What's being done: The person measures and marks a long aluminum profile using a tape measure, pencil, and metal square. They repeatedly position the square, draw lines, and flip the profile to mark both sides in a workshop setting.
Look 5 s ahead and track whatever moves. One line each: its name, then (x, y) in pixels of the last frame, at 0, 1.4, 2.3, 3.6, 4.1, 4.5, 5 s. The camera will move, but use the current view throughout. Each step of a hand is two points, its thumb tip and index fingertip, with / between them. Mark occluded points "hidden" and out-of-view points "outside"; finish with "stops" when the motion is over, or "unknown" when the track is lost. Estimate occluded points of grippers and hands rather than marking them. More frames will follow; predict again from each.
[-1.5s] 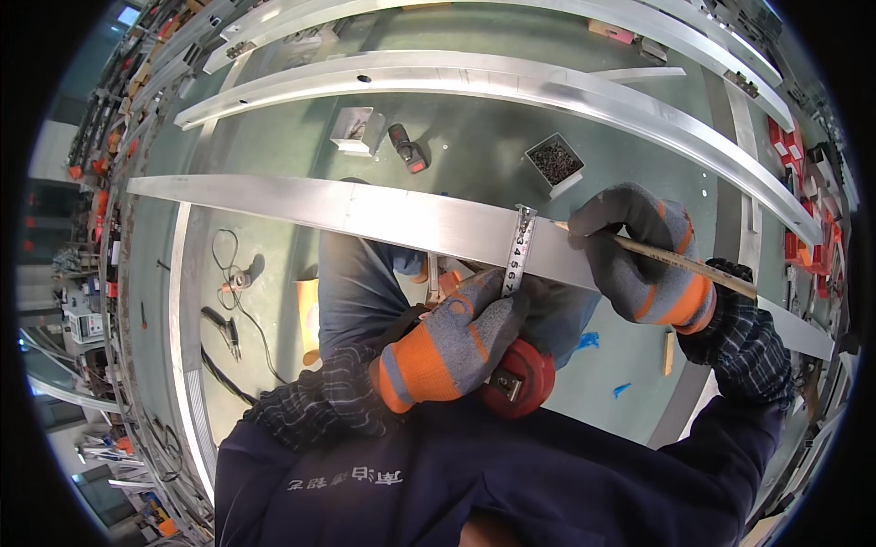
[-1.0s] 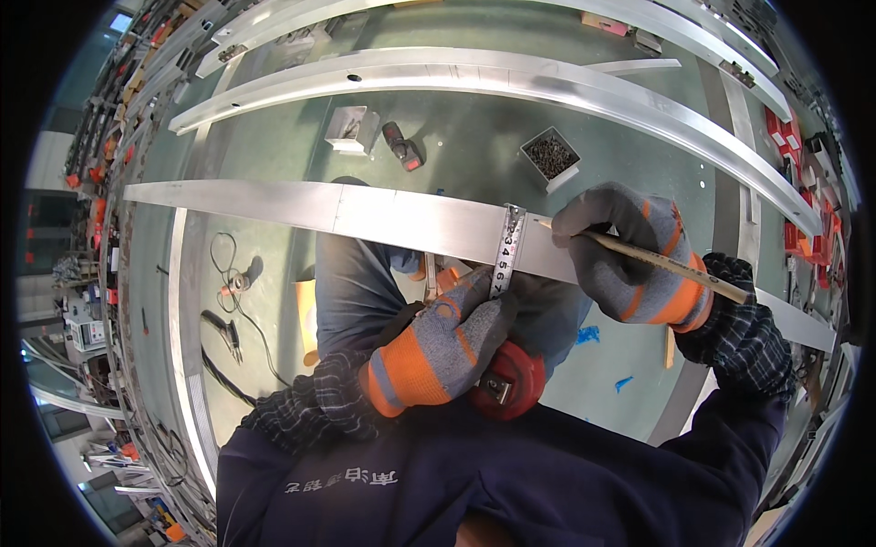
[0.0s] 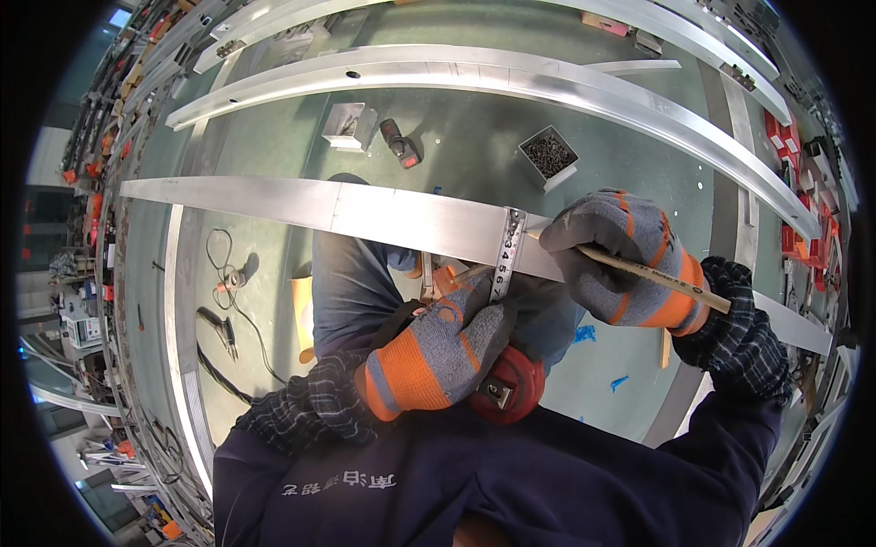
wooden pencil: (630, 268) (628, 266) (628, 267) (645, 272) (623, 295) (619, 295) (626, 287)
right hand: (565, 263)/(559, 244) (566, 264)/(558, 242) (563, 264)/(560, 245) (576, 264)/(570, 247) (576, 283)/(559, 284) (572, 284)/(556, 282) (576, 286)/(560, 269)

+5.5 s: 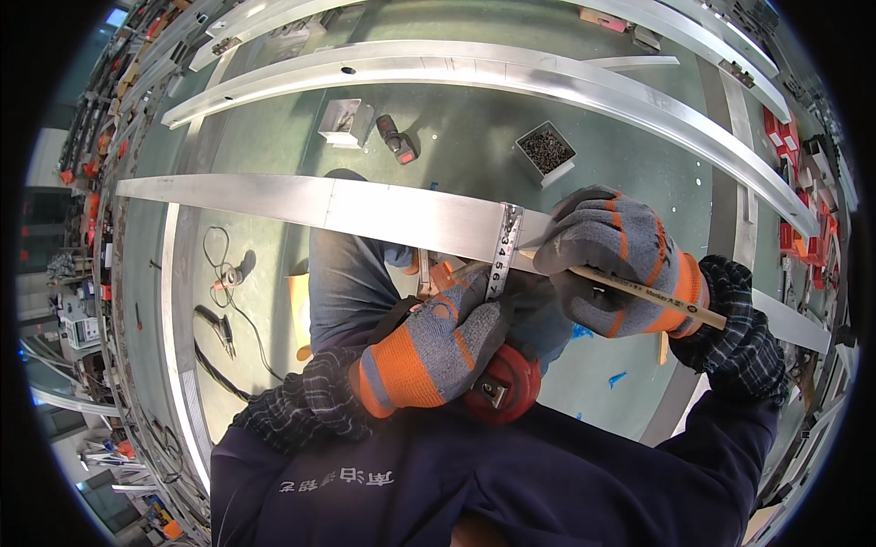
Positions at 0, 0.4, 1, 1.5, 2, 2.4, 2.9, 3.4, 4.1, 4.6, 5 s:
red tape measure: (501, 384) (501, 383) (501, 384) (502, 385) (459, 370) (247, 297) (319, 287) (324, 297) (329, 308) hidden hidden
wooden pencil: (621, 284) (622, 283) (622, 285) (623, 285) (668, 225) (672, 202) (741, 223) hidden hidden (734, 206) (720, 232)
left hand: (502, 311)/(519, 287) (502, 320)/(519, 298) (492, 331)/(508, 312) (499, 312)/(519, 292) (458, 282)/(489, 269) (250, 276)/(209, 234) (296, 277)/(313, 280) (355, 333)/(351, 329) (333, 310)/(326, 309) (350, 258)/(348, 259) (251, 253)/(254, 248)
right hand: (569, 287)/(554, 264) (568, 284)/(555, 268) (569, 285)/(555, 267) (571, 284)/(557, 268) (621, 204)/(613, 196) (633, 187)/(618, 175) (693, 180)/(686, 156) (689, 170)/(690, 159) (697, 187)/(702, 173) (686, 169)/(690, 155) (684, 187)/(683, 160)

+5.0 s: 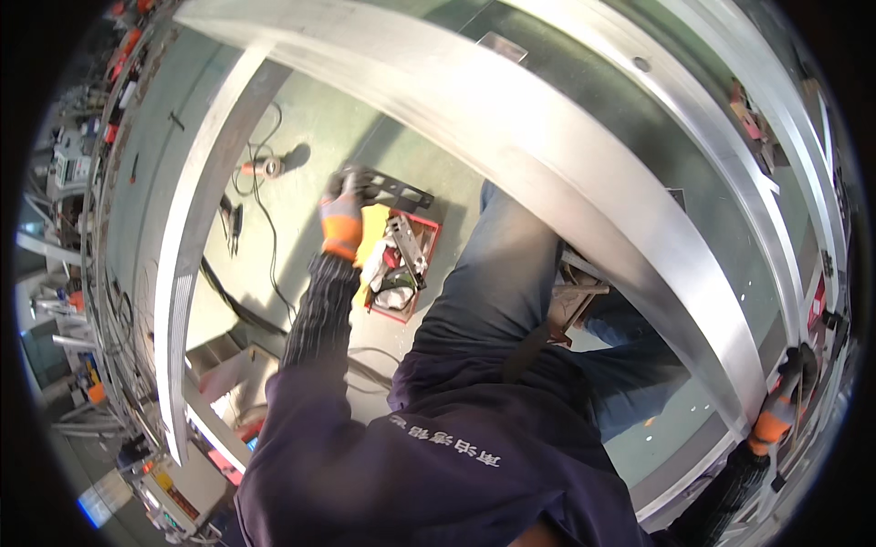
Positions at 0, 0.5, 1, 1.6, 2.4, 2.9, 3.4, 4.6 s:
wooden pencil: (798, 401) (774, 435) (741, 430) (741, 426) (745, 430) stops
slotted metal template plate: (390, 187) (726, 357) (721, 351) (718, 343) (720, 348) (719, 346) (720, 344) (715, 350)
left hand: (352, 174)/(359, 169) (720, 397)/(750, 393) (713, 403)/(739, 393) (680, 359)/(706, 359) (687, 365)/(704, 369) (690, 355)/(701, 354) (694, 356)/(699, 353) (684, 365)/(697, 360)
right hand: (799, 366)/(804, 347) (775, 399)/(801, 378) (734, 401)/(750, 397) (730, 396)/(751, 391) (740, 395)/(756, 396) stops

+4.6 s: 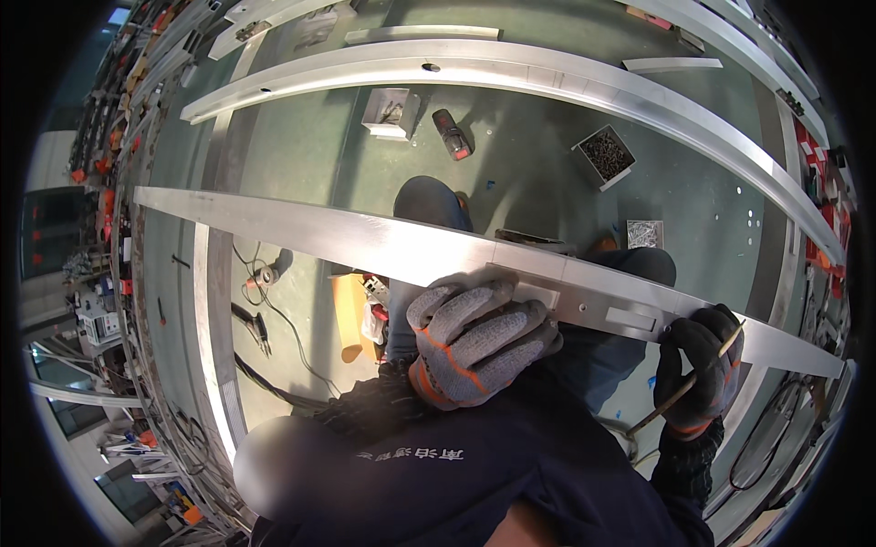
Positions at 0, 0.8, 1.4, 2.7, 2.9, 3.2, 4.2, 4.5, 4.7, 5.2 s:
wooden pencil: (690, 382) (687, 383) (723, 420) (604, 266) (609, 273) (675, 291) (753, 339) (726, 362) (705, 360) (690, 365)
slotted metal template plate: (582, 308) (573, 305) (582, 307) (560, 294) (563, 298) (579, 305) (573, 297) (572, 302) (569, 321) (569, 322)
left hand: (544, 336)/(547, 329) (546, 320)/(548, 327) (544, 327)/(556, 326) (538, 340)/(556, 330) (535, 340)/(553, 333) (546, 334)/(554, 325) (536, 321)/(559, 309) (542, 329)/(551, 320) (535, 335)/(549, 333) (537, 341)/(551, 344)
right hand: (673, 338)/(677, 333) (665, 339)/(674, 337) (720, 364)/(732, 307) (527, 304)/(507, 279) (533, 302)/(512, 281) (609, 308)/(591, 286) (707, 339)/(697, 321) (701, 346)/(703, 323) (663, 364)/(691, 325) (660, 364)/(676, 336)

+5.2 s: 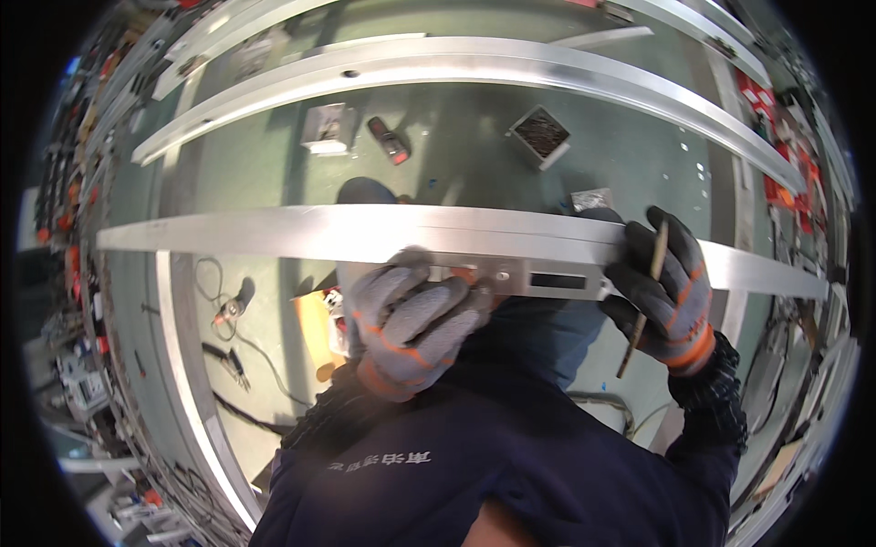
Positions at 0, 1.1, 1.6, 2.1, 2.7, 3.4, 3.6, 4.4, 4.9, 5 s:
wooden pencil: (646, 298) (648, 305) (647, 304) (641, 301) (641, 300) (652, 307) (699, 349) (530, 192) (495, 202) (492, 203)
right hand: (614, 306)/(619, 269) (612, 299)/(615, 272) (611, 296)/(614, 273) (604, 297)/(610, 270) (610, 295)/(613, 272) (619, 300)/(626, 270) (683, 293)/(672, 235) (476, 238)/(451, 234) (446, 254)/(427, 239) (440, 259)/(421, 241)

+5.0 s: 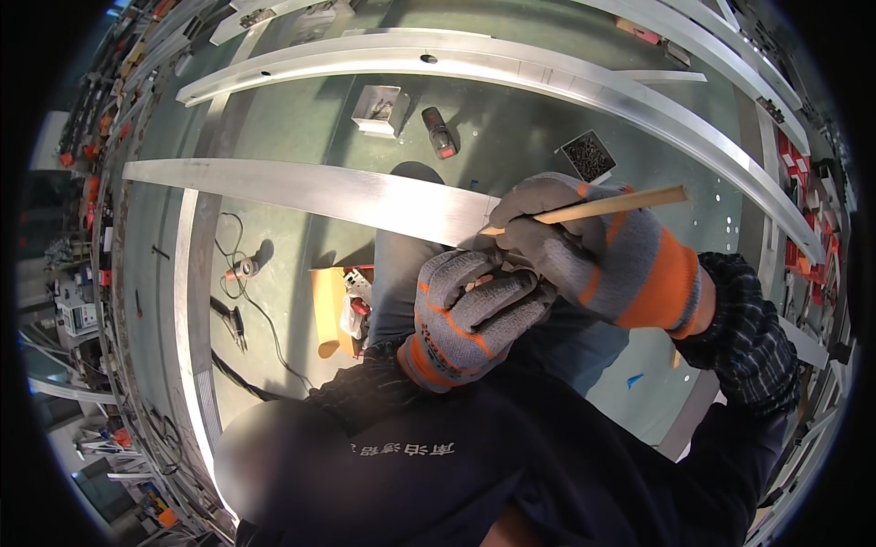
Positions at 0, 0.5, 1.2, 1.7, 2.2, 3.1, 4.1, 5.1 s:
wooden pencil: (584, 211) (586, 214) (656, 241) (715, 277) (734, 291) (772, 319) (748, 308) (709, 307)
slotted metal template plate: (553, 272) (552, 275) (564, 276) (561, 275) (558, 272) (518, 337) (472, 328) (375, 315)
left hand: (528, 306)/(538, 302) (533, 307)/(540, 303) (526, 301)/(541, 292) (536, 304)/(542, 292) (530, 298)/(544, 287) (470, 337)/(483, 323) (426, 314)/(435, 293) (413, 279)/(419, 264)
right hand: (527, 252)/(509, 231) (527, 254)/(506, 233) (598, 276)/(581, 245) (663, 300)/(653, 272) (691, 305)/(681, 282) (757, 296)/(744, 262) (737, 283)/(738, 258) (680, 304)/(703, 256)

